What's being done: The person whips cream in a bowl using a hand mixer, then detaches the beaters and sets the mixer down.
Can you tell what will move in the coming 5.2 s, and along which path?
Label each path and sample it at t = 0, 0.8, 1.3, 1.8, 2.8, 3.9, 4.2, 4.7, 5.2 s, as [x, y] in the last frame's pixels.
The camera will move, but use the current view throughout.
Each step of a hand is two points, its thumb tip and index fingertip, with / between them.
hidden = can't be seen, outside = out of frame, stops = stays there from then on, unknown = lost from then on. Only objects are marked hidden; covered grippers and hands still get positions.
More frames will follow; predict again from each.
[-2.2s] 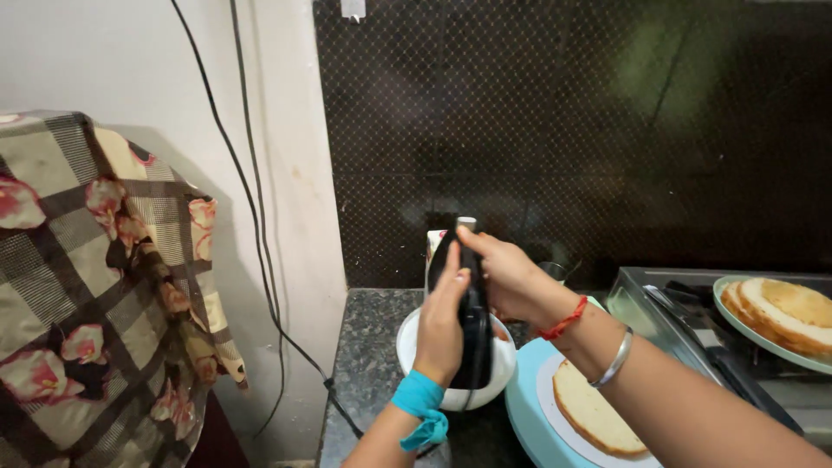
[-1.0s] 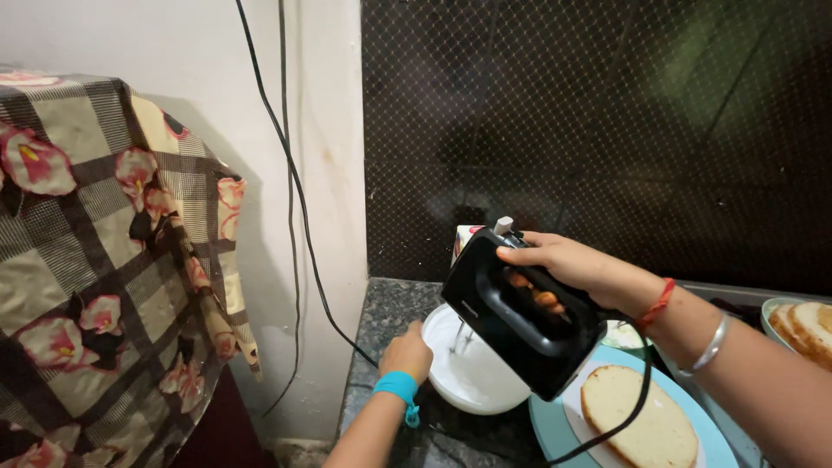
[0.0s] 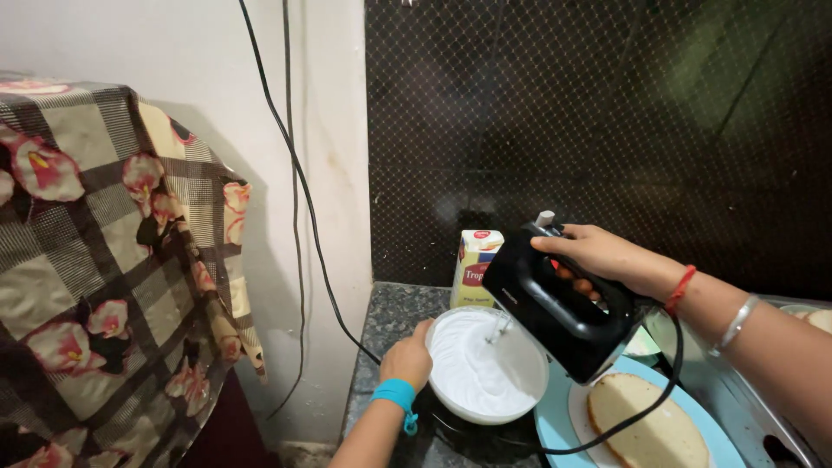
black electric hand mixer: [562, 300] [530, 314] [572, 333] [543, 324] [564, 344] [558, 331] [563, 325] [554, 307] [541, 299]
bowl of whipped cream: [486, 365] [485, 365] [485, 364] [485, 364] [486, 364] [487, 362] [484, 362] [479, 356] [473, 352]
left hand: [418, 345]/[430, 319] [416, 343]/[430, 320] [420, 341]/[424, 309] [419, 342]/[422, 309] [422, 341]/[427, 312] [424, 341]/[428, 316] [423, 348]/[406, 335] [418, 345]/[400, 333] [417, 343]/[408, 335]
right hand: [537, 241]/[547, 260] [491, 256]/[490, 252] [535, 276]/[535, 278] [518, 268]/[521, 279] [530, 285]/[533, 290] [527, 272]/[531, 281] [534, 264]/[538, 276] [535, 248]/[542, 265] [521, 240]/[526, 257]

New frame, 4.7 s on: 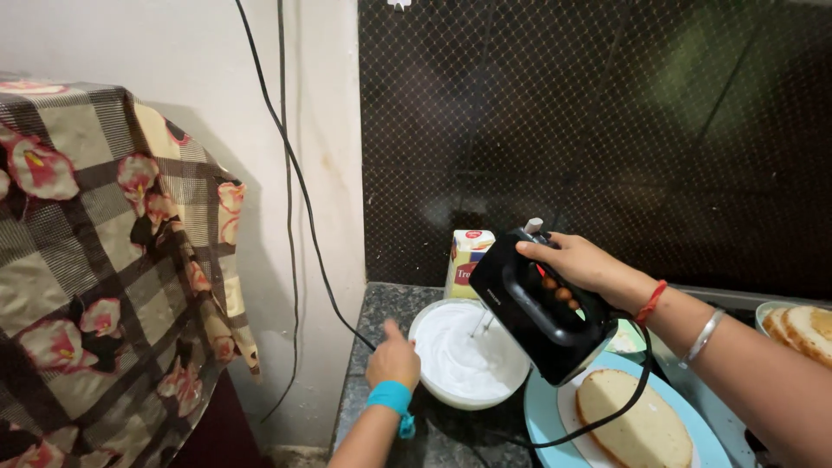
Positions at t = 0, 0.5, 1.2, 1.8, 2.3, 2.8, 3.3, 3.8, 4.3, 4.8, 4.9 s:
black electric hand mixer: [541, 304] [529, 297] [514, 308] [548, 306] [513, 290] [539, 318] [540, 326] [522, 309] [528, 318] [552, 334] [551, 333]
left hand: [409, 344]/[392, 332] [408, 342]/[399, 335] [409, 322]/[414, 307] [406, 327]/[418, 305] [414, 320]/[422, 307] [411, 324]/[423, 306] stops
right hand: [522, 247]/[530, 264] [509, 239]/[514, 256] [485, 253]/[479, 254] [519, 249]/[525, 259] [490, 235]/[493, 247] [500, 258]/[506, 267] [516, 271]/[520, 277] [497, 256]/[500, 264] [500, 266]/[503, 267] [527, 280]/[526, 279] [525, 278]/[525, 279]

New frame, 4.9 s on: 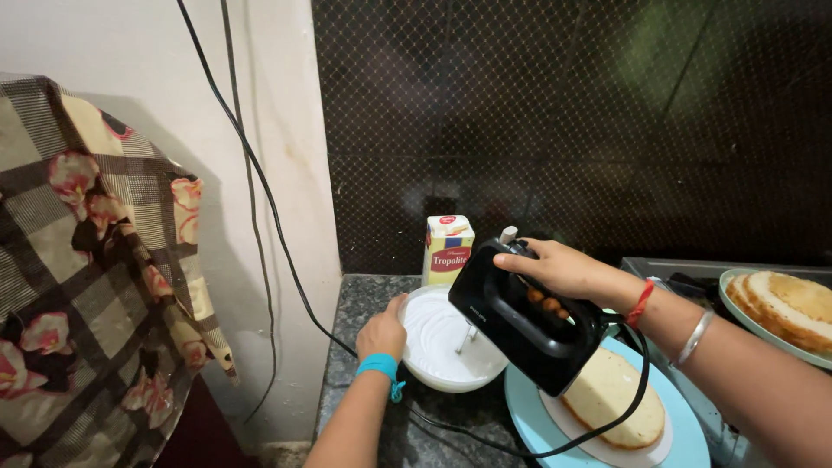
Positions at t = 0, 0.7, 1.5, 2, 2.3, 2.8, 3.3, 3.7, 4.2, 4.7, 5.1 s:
black electric hand mixer: [526, 315] [503, 299] [531, 318] [552, 304] [536, 296] [512, 278] [474, 267] [468, 280] [523, 295] [504, 300] [486, 296]
left hand: [390, 318]/[402, 294] [390, 318]/[402, 295] [393, 317]/[406, 299] [394, 312]/[394, 314] [396, 319]/[397, 326] [385, 317]/[369, 303] [379, 316]/[380, 315] [381, 311]/[382, 297] [384, 304]/[375, 291] stops
right hand: [498, 261]/[499, 261] [476, 247]/[479, 250] [499, 263]/[500, 265] [517, 242]/[531, 261] [505, 236]/[517, 252] [488, 221]/[501, 241] [452, 212]/[462, 230] [435, 228]/[439, 241] [486, 242]/[490, 254] [477, 249]/[481, 255] [460, 247]/[464, 251]

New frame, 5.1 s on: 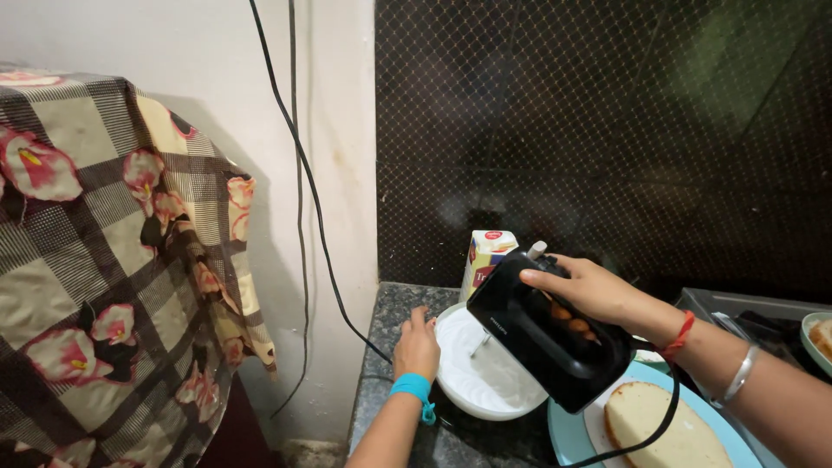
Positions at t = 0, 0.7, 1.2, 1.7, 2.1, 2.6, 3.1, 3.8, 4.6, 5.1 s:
black electric hand mixer: [551, 329] [588, 355] [598, 338] [578, 309] [552, 300] [555, 325] [602, 341] [572, 342] [567, 356] [612, 353]
left hand: [431, 321]/[423, 309] [433, 322]/[427, 312] [437, 346]/[425, 336] [426, 353]/[414, 329] [423, 343]/[427, 320] [426, 324]/[424, 306] [427, 329]/[435, 311] [427, 330]/[436, 311] [431, 328]/[438, 312] [433, 326]/[436, 318]
right hand: [527, 275]/[526, 278] [560, 293]/[558, 297] [566, 273]/[575, 290] [552, 244]/[566, 266] [530, 240]/[539, 260] [529, 262]/[528, 275] [572, 278]/[574, 286] [556, 283]/[565, 304] [541, 297]/[550, 310] [573, 288]/[580, 303]

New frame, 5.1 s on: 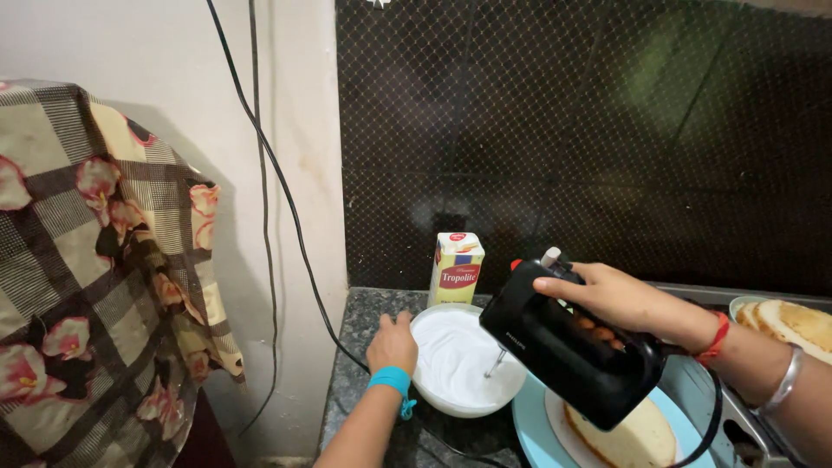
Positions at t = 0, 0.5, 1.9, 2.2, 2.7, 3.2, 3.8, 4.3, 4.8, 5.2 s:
black electric hand mixer: [572, 341] [555, 314] [514, 311] [552, 318] [547, 312] [527, 312] [554, 342] [537, 339] [519, 329] [520, 336]
left hand: [403, 327]/[406, 318] [406, 366]/[414, 368] [397, 323]/[388, 303] [396, 323]/[401, 309] stops
right hand: [534, 281]/[542, 295] [525, 255]/[541, 277] [484, 254]/[507, 279] [514, 261]/[541, 287] [522, 256]/[539, 280] [513, 259]/[528, 284] [527, 285]/[533, 294] [514, 282]/[518, 292] [500, 272]/[504, 283] [499, 280]/[499, 286]

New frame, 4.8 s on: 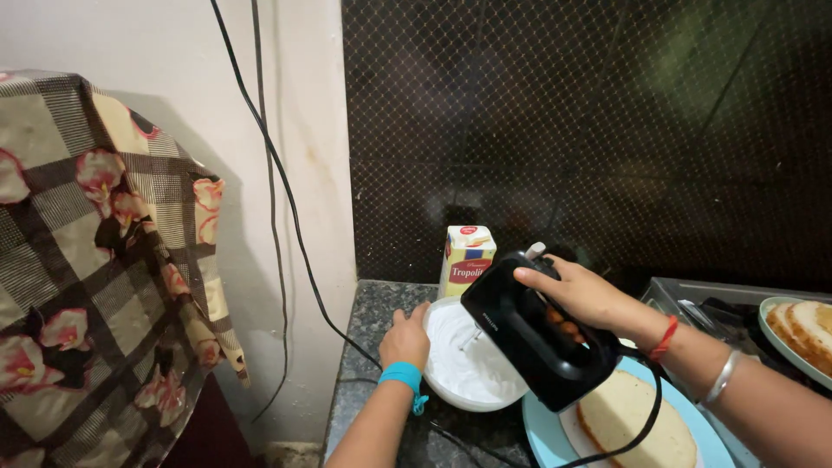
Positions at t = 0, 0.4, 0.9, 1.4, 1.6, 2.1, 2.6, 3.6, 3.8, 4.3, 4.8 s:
black electric hand mixer: [541, 329] [542, 337] [588, 340] [574, 312] [564, 303] [539, 293] [515, 297] [561, 332] [557, 324] [530, 312] [546, 332]
left hand: [415, 324]/[426, 304] [416, 323]/[422, 304] [417, 320]/[420, 312] [428, 357]/[417, 346] [423, 352]/[416, 336] [411, 343]/[408, 329] [409, 328]/[412, 322] [411, 334]/[419, 309] stops
right hand: [521, 270]/[524, 280] [521, 278]/[520, 284] [552, 274]/[550, 284] [545, 250]/[562, 274] [538, 241]/[555, 267] [517, 234]/[537, 259] [490, 238]/[491, 245] [536, 268]/[549, 293] [533, 259]/[551, 287] [505, 250]/[522, 272] [522, 268]/[543, 294]

